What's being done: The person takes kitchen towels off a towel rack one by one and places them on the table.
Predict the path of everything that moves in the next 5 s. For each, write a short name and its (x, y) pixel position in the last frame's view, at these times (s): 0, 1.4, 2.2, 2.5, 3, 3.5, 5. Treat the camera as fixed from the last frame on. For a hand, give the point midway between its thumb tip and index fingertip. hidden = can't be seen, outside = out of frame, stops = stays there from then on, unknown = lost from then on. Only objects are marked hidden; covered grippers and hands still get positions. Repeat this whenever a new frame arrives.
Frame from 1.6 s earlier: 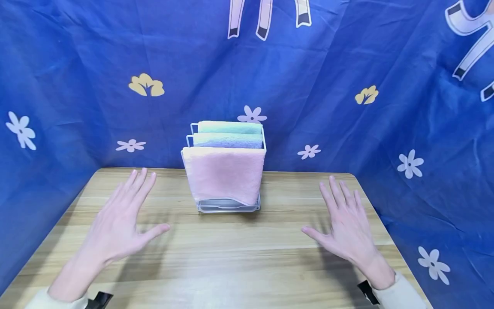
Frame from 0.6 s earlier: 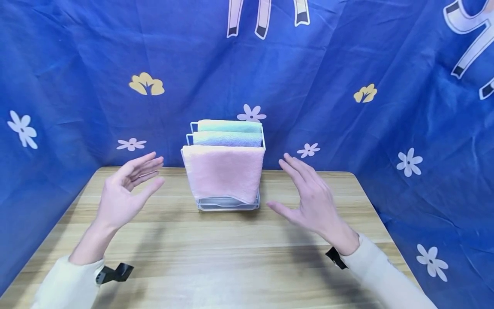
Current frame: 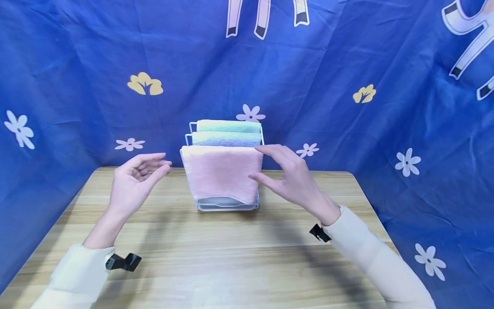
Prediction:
pink kitchen towel: (223, 172) (222, 172) (224, 169) (224, 169) (225, 167) (230, 161) (268, 132)
left hand: (154, 161) (171, 158) stops
right hand: (240, 162) (215, 150) (216, 148) (216, 147) (218, 144) (223, 137) (277, 102)

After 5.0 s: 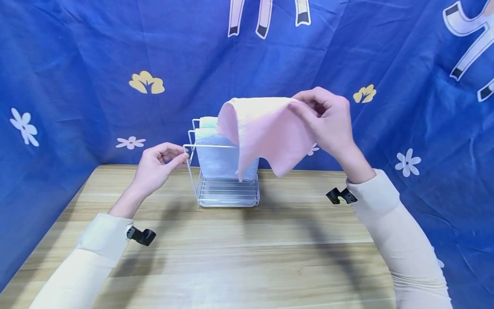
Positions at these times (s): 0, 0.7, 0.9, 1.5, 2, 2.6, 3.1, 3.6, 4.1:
pink kitchen towel: (269, 131) (301, 142) (310, 144) (322, 162) (315, 180) (305, 191) (301, 199) (298, 212) (298, 209)
right hand: (278, 102) (310, 112) (319, 114) (325, 137) (313, 158) (299, 170) (295, 177) (292, 189) (292, 187)

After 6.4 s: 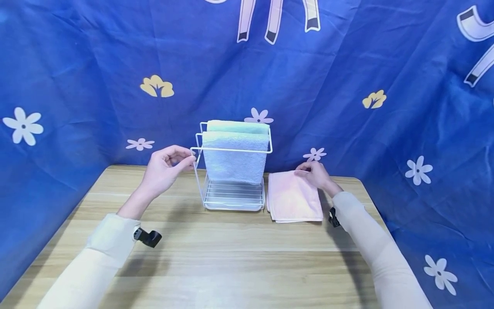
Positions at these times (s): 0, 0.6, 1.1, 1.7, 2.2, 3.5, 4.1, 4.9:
right hand: (283, 173) (285, 176) (288, 180) (284, 179) (285, 177) (275, 141) (252, 129) (231, 134)

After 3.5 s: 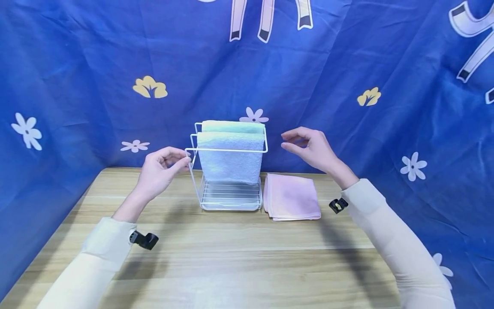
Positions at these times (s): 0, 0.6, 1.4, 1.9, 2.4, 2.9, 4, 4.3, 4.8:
right hand: (270, 141) (247, 128) (226, 134) (218, 136) stops

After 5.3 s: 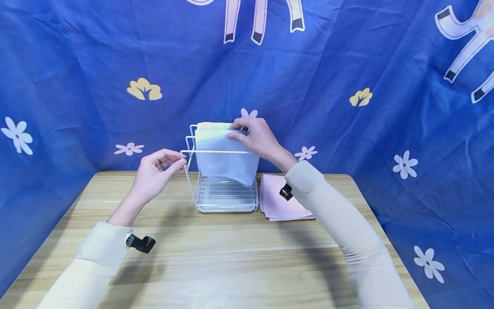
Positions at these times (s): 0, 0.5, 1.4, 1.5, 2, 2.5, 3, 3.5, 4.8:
light blue kitchen towel: (227, 154) (229, 150) (232, 140) (233, 138) (237, 130) (242, 123) (247, 119) (258, 111) (299, 126)
right hand: (214, 134) (219, 128) (226, 117) (227, 115) (237, 107) (248, 102) (256, 100) (271, 91) (304, 100)

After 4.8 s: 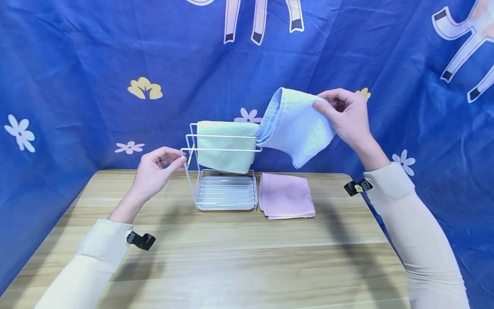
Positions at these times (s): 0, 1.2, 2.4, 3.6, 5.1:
light blue kitchen towel: (298, 125) (329, 162) (353, 196) (360, 218) (345, 207)
right hand: (303, 100) (334, 141) (351, 179) (355, 200) (331, 183)

